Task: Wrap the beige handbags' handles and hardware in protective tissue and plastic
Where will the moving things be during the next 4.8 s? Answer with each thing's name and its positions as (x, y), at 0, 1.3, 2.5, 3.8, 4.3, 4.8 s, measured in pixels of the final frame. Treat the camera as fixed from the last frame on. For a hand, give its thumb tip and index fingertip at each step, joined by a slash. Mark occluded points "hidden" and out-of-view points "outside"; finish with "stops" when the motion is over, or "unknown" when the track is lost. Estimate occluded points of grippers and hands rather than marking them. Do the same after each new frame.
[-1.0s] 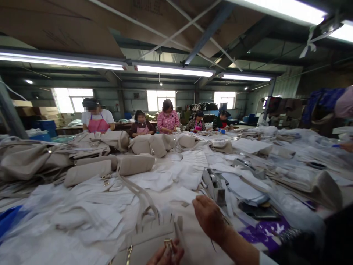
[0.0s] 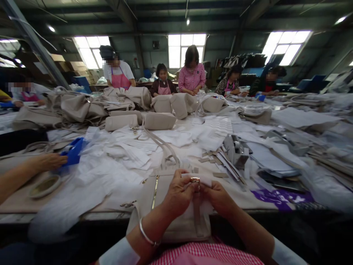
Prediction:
beige handbag with gold zipper: (168, 205) (172, 202) (171, 202) hidden hidden (172, 188)
white tissue sheet: (203, 184) (210, 201) (202, 197) hidden hidden (205, 188)
left hand: (197, 184)/(201, 185) (206, 189)/(211, 194) (204, 187)/(207, 199) unknown
right hand: (198, 186)/(191, 186) (200, 182)/(205, 188) (208, 184)/(202, 183) unknown

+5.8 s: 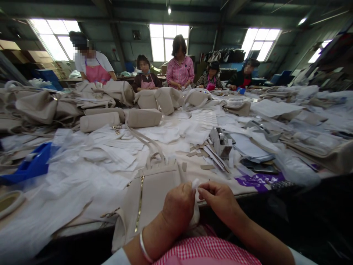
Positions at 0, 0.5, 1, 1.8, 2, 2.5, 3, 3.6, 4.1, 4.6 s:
beige handbag with gold zipper: (156, 202) (154, 186) (156, 185) (156, 196) (156, 196) (154, 198) (155, 199) (157, 197) (162, 192) (158, 201)
white tissue sheet: (195, 188) (187, 179) (189, 180) (188, 188) (187, 186) (187, 191) (191, 185) (191, 183) (193, 179) (193, 179)
left hand: (192, 191)/(193, 188) (187, 179)/(192, 184) (191, 180)/(195, 176) (188, 199)/(191, 204) (187, 197)/(191, 206) (189, 199)/(192, 207) (190, 204)/(193, 209) (189, 193)/(190, 207) (191, 192)/(191, 203) (188, 194)/(188, 205)
right hand: (198, 188)/(198, 193) (189, 179)/(191, 188) (190, 180)/(189, 188) (193, 184)/(190, 189) (187, 193)/(185, 194) (188, 193)/(185, 195) (186, 188)/(188, 192) (224, 146)/(223, 149) (228, 140)/(229, 140) (225, 152)/(225, 156)

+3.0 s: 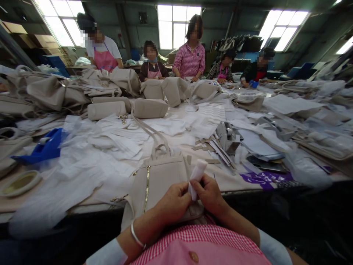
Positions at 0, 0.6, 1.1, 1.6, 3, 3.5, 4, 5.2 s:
beige handbag with gold zipper: (161, 188) (163, 186) (168, 182) (164, 190) (164, 185) (164, 183) (163, 194) (135, 201)
left hand: (196, 195)/(199, 200) (194, 185)/(194, 198) (197, 184)/(196, 195) (194, 186)/(192, 196) (196, 183)/(199, 190) (195, 185)/(197, 189) (131, 179)/(131, 187) (113, 182)/(127, 185)
right hand: (191, 180)/(193, 184) (233, 142)/(231, 144) (237, 136)/(238, 136) (233, 147)/(233, 152) (196, 180)/(200, 184) (199, 180)/(197, 189) (195, 183)/(201, 194) (111, 175)/(118, 176)

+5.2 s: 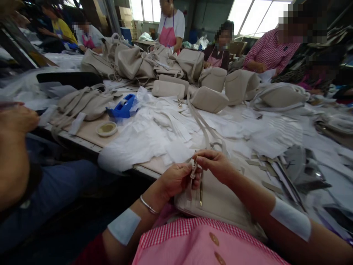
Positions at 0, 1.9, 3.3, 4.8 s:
beige handbag with gold zipper: (218, 195) hidden (238, 208) (240, 191)
white tissue sheet: hidden (272, 133) (214, 177) (220, 170)
right hand: (197, 158)/(196, 160) (279, 135)/(273, 135) (219, 166)/(215, 169) (294, 156)/(291, 153)

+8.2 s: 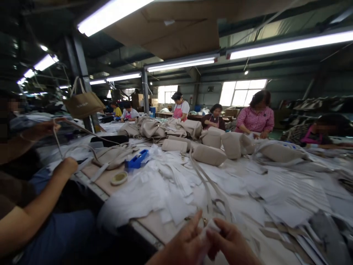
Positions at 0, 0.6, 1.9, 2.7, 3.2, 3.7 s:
beige handbag with gold zipper: (218, 254) outside hidden hidden outside outside
white tissue sheet: (207, 234) (206, 244) hidden hidden (214, 225) (209, 220)
left hand: (204, 232)/(207, 214) (201, 253)/outside unknown
right hand: (207, 229)/(210, 239) (210, 235)/(210, 241) outside unknown

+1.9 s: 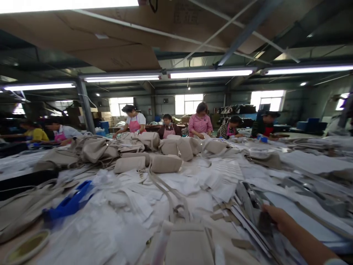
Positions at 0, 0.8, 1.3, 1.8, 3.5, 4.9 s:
beige handbag with gold zipper: hidden hidden outside outside (182, 262) outside
white tissue sheet: hidden hidden (159, 252) (156, 248) (150, 256) outside

